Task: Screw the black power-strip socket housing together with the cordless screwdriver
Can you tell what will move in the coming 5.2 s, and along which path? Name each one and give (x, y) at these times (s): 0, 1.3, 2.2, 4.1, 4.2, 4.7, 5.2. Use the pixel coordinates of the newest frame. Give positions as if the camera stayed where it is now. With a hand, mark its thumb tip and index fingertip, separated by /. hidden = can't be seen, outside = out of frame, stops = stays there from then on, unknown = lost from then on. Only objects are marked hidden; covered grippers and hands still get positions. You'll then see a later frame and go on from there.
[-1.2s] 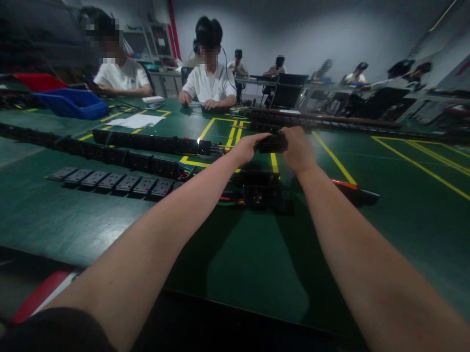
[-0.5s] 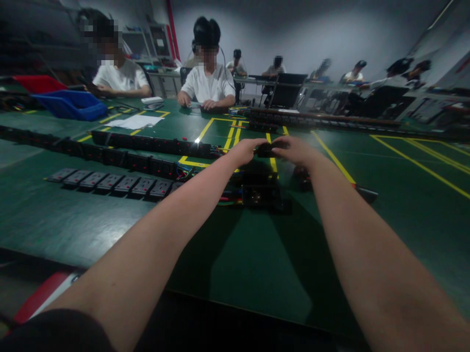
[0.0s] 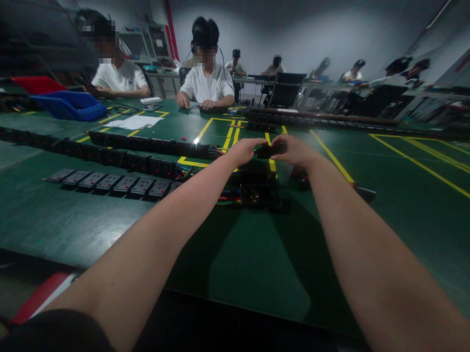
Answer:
left hand: (251, 153)/(268, 142) (249, 157)/(265, 147) (250, 159)/(265, 148) (248, 153)/(260, 138) (248, 153)/(261, 139) (249, 159)/(263, 146) (253, 161)/(262, 150)
right hand: (270, 159)/(270, 148) (279, 150)/(276, 143) (270, 149)/(268, 141) (264, 167)/(262, 166) (264, 168)/(263, 167) (271, 160)/(268, 161) (268, 158)/(266, 159)

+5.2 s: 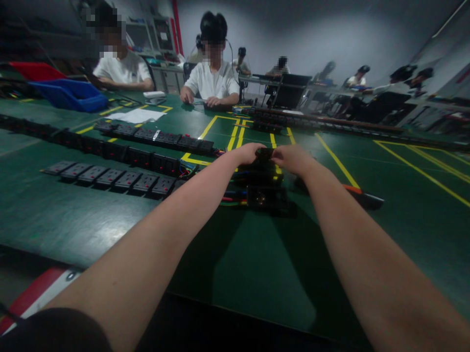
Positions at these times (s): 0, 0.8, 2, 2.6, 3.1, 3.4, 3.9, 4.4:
black and orange cordless screwdriver: (352, 194) (352, 194) (352, 194) (352, 194) (352, 194) (352, 194) (352, 194) (325, 182)
right hand: (273, 160)/(271, 160) (268, 161)/(265, 161) (267, 160)/(266, 160) (272, 164)/(265, 161) (272, 165)/(263, 162) (271, 165)/(263, 162) (290, 148)/(285, 147) (314, 191)/(312, 169)

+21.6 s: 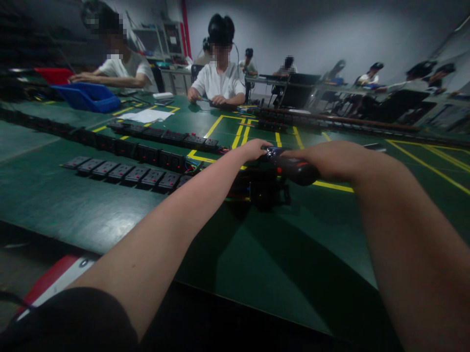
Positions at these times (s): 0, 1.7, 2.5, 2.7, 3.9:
black and orange cordless screwdriver: (295, 169) (322, 158) (334, 133) (321, 145) (309, 164)
left hand: (264, 152)/(272, 146) (265, 153)/(272, 147) (265, 153)/(269, 149) (263, 153)/(265, 148) (265, 162)/(262, 148)
right hand: (295, 169)/(279, 158) (311, 157)/(299, 150) (332, 135)/(330, 116) (327, 147)/(316, 127) (315, 159)/(312, 149)

